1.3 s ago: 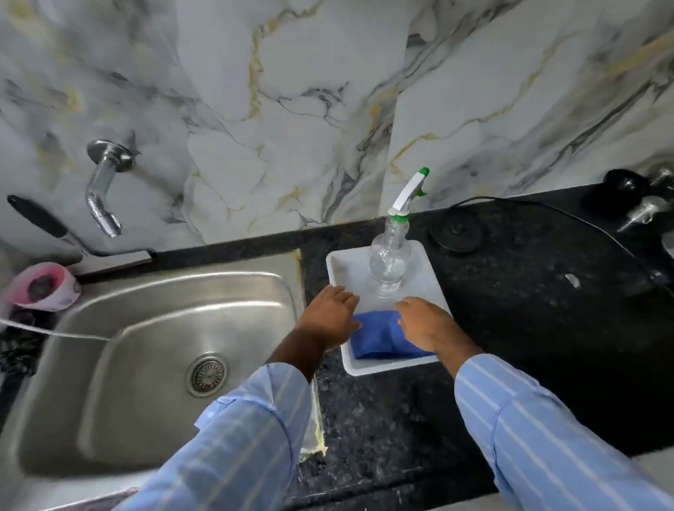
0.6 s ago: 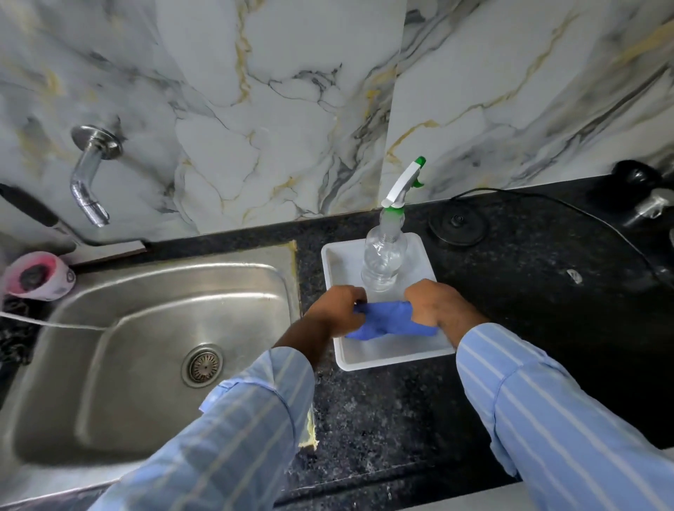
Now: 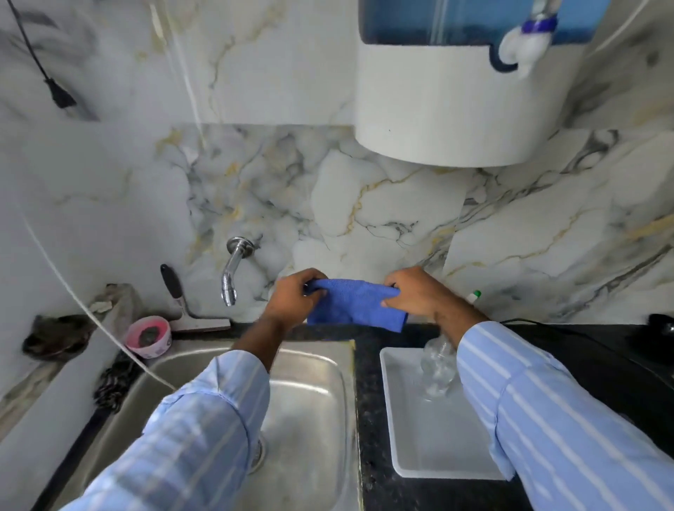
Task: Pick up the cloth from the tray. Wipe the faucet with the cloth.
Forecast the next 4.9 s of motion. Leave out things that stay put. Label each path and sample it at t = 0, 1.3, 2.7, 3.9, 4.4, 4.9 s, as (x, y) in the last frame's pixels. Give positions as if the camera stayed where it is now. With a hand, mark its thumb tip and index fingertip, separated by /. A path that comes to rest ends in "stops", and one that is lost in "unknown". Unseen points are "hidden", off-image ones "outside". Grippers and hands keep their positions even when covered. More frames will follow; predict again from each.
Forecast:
blue cloth: (356, 303) (258, 252) (246, 249) (238, 278) (241, 292) (238, 291)
left hand: (315, 291)/(320, 284) (239, 249)/(238, 251) (250, 250)/(257, 256) (237, 282)/(227, 276) (244, 298)/(223, 288) (241, 298)/(221, 293)
right hand: (382, 300)/(390, 300) (243, 156)/(245, 119) stops

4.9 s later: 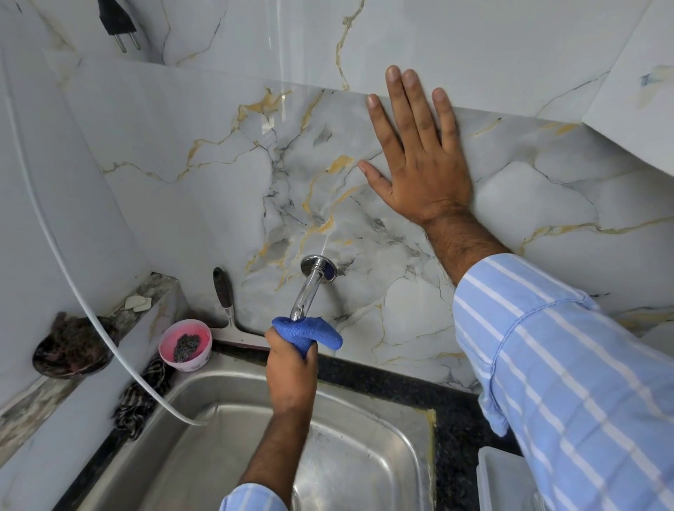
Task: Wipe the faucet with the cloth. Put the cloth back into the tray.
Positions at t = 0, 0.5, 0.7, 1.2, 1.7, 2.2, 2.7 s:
blue cloth: (307, 333) (313, 362) (327, 385) (343, 393) (382, 422) outside outside
left hand: (310, 343)/(286, 333) (310, 377)/(314, 360) (319, 402)/(324, 394) (338, 404)/(322, 361) (368, 437)/(332, 400) outside/(439, 509) outside
right hand: (366, 155)/(384, 92) (366, 154)/(383, 89) (364, 155)/(381, 90) (321, 321)/(331, 253) (420, 412)/(411, 407) (542, 502)/(534, 480) outside

